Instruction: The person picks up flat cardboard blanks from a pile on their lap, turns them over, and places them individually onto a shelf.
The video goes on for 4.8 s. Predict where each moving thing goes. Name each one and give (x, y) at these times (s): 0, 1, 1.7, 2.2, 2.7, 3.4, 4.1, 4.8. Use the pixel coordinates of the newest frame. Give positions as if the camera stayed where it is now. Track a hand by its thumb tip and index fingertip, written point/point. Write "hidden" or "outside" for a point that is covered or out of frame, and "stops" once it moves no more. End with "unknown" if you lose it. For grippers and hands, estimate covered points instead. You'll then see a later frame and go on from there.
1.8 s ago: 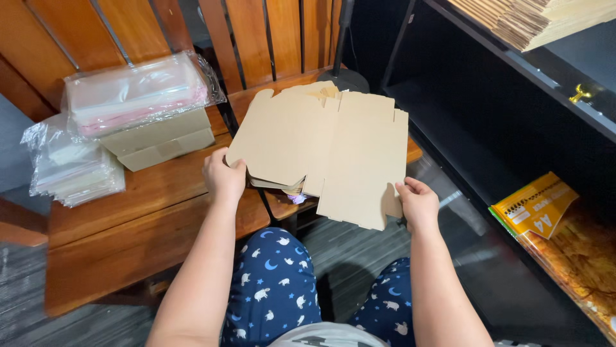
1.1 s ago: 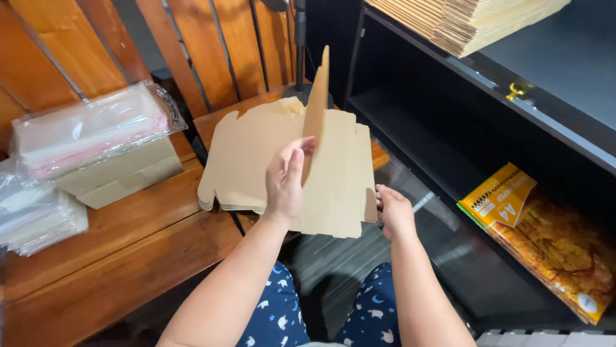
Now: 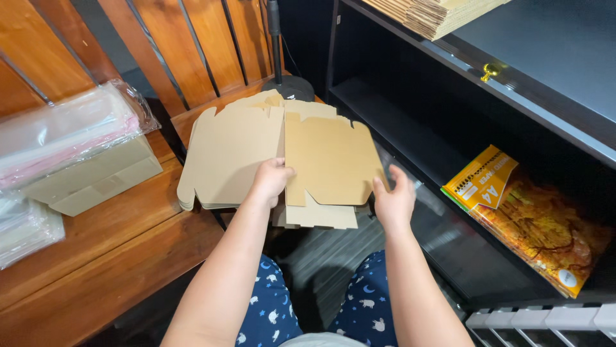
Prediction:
flat brown cardboard box blank: (327, 164) (323, 148) (513, 83) outside outside outside outside (506, 56)
left hand: (299, 173)/(294, 161) (264, 159)/(256, 156) (375, 115)/(330, 81) (532, 67)/(535, 36) (534, 70)/(532, 51) (540, 71)/(534, 57) (522, 66)/(528, 60) (369, 173)/(366, 153)
right hand: (376, 179)/(390, 168) (370, 209)/(379, 202) (600, 207)/outside outside outside outside outside (609, 164)/outside

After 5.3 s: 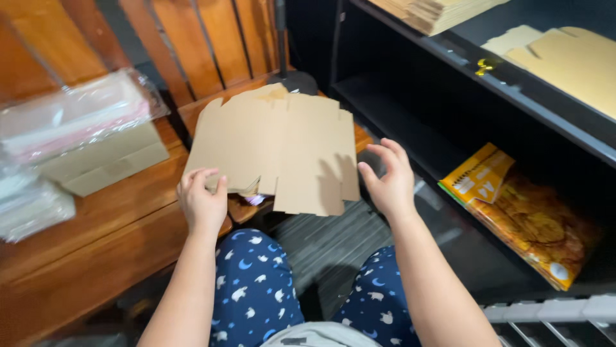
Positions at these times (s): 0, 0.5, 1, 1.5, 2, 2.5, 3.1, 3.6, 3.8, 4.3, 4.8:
flat brown cardboard box blank: (276, 149) (277, 152) (277, 150) (277, 150) (278, 144) (299, 144) (331, 150) (330, 135) (327, 130) (270, 141) (292, 164)
left hand: (224, 180)/(216, 173) (205, 180)/(180, 172) (205, 174)/(185, 169) (195, 170)/(182, 165) (182, 138)/(183, 142) (256, 115)/(263, 108) (317, 180)/(310, 167) (313, 160)/(304, 155) (294, 135)/(292, 139) (180, 109)/(220, 96) (237, 174)/(231, 173)
right hand: (362, 165)/(370, 147) (349, 186)/(365, 175) (346, 183)/(363, 177) (344, 184)/(360, 176) (353, 182)/(365, 173) (359, 177)/(364, 166) (378, 164)/(365, 168) (340, 160)/(349, 152) (335, 148)/(340, 141) (337, 169)/(329, 167) (356, 187)/(371, 166)

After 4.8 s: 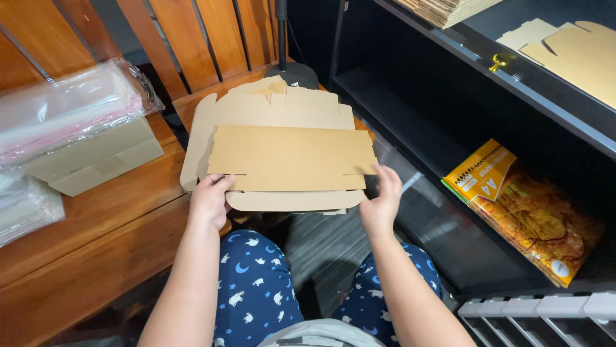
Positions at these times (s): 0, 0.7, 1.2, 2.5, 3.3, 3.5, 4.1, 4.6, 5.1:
flat brown cardboard box blank: (292, 164) (291, 163) (307, 152) outside outside outside outside outside (516, 57)
left hand: (234, 175)/(228, 174) (240, 182)/(229, 174) (242, 167)/(228, 153) (594, 59)/(589, 16) (566, 77)/(568, 60) (564, 73)/(567, 60) (561, 68)/(563, 60) (565, 47)/(561, 19) (337, 135)/(332, 121)
right hand: (358, 187)/(374, 165) (356, 183)/(363, 178) (381, 178)/(388, 166) outside outside outside outside outside (598, 127)/(607, 131)

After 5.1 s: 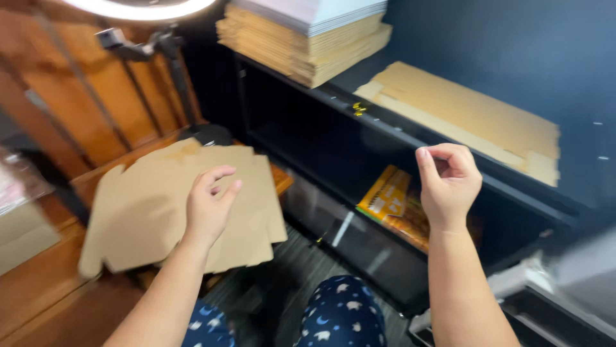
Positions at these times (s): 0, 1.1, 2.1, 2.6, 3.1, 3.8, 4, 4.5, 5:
flat brown cardboard box blank: (178, 207) (185, 211) (186, 211) (186, 210) (193, 201) (246, 192) (247, 192) (245, 194) (246, 181)
left hand: (238, 183)/(232, 172) (105, 265)/(72, 263) (94, 258)/(68, 256) (79, 261)/(56, 254) (135, 204)/(105, 200) (239, 238)/(227, 220) (240, 242)/(224, 224) (237, 231)/(224, 227) (210, 178)/(201, 175)
right hand: (420, 149)/(426, 151) (265, 231)/(276, 215) (278, 225)/(282, 217) (272, 226)/(283, 210) (283, 224)/(285, 212) (292, 205)/(285, 214) (288, 212)/(281, 215) (262, 219)/(274, 212) (278, 207)/(284, 196)

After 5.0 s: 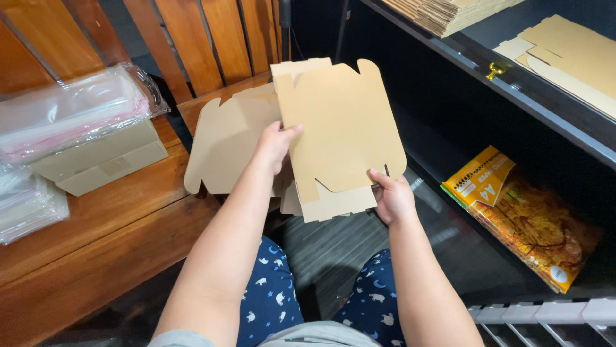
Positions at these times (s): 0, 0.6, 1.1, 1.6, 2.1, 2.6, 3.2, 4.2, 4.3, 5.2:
flat brown cardboard box blank: (337, 135) (284, 103) (293, 113) (409, 133) outside outside outside outside outside outside
left hand: (305, 125)/(294, 121) (279, 127)/(258, 124) (237, 135)/(239, 139) (291, 159)/(296, 146) (508, 58)/(505, 44) (557, 23)/(551, 7) (541, 46)/(528, 34) (535, 52)/(530, 41) (533, 51)/(528, 40) (599, 91)/(606, 88)
right hand: (369, 167)/(376, 156) (346, 160)/(351, 156) (367, 159)/(374, 149) (512, 213)/(534, 187) outside outside outside outside outside outside

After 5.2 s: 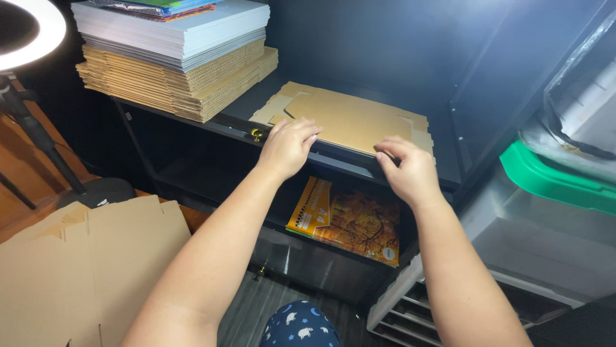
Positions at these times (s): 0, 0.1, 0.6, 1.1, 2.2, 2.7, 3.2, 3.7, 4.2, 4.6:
flat brown cardboard box blank: (345, 120) (345, 119) (348, 121) (239, 130) stops
flat brown cardboard box blank: (87, 270) (87, 270) (87, 270) (87, 270) (87, 270) outside outside outside outside outside
left hand: (315, 135)/(320, 131) (313, 137)/(317, 133) (311, 142)/(312, 134) (291, 189)/(285, 167) outside outside outside outside outside outside
right hand: (380, 155)/(376, 145) (380, 156)/(375, 149) (380, 157)/(378, 153) (374, 159)/(375, 155) (129, 318)/(128, 299) outside/(110, 315) outside/(113, 313) stops

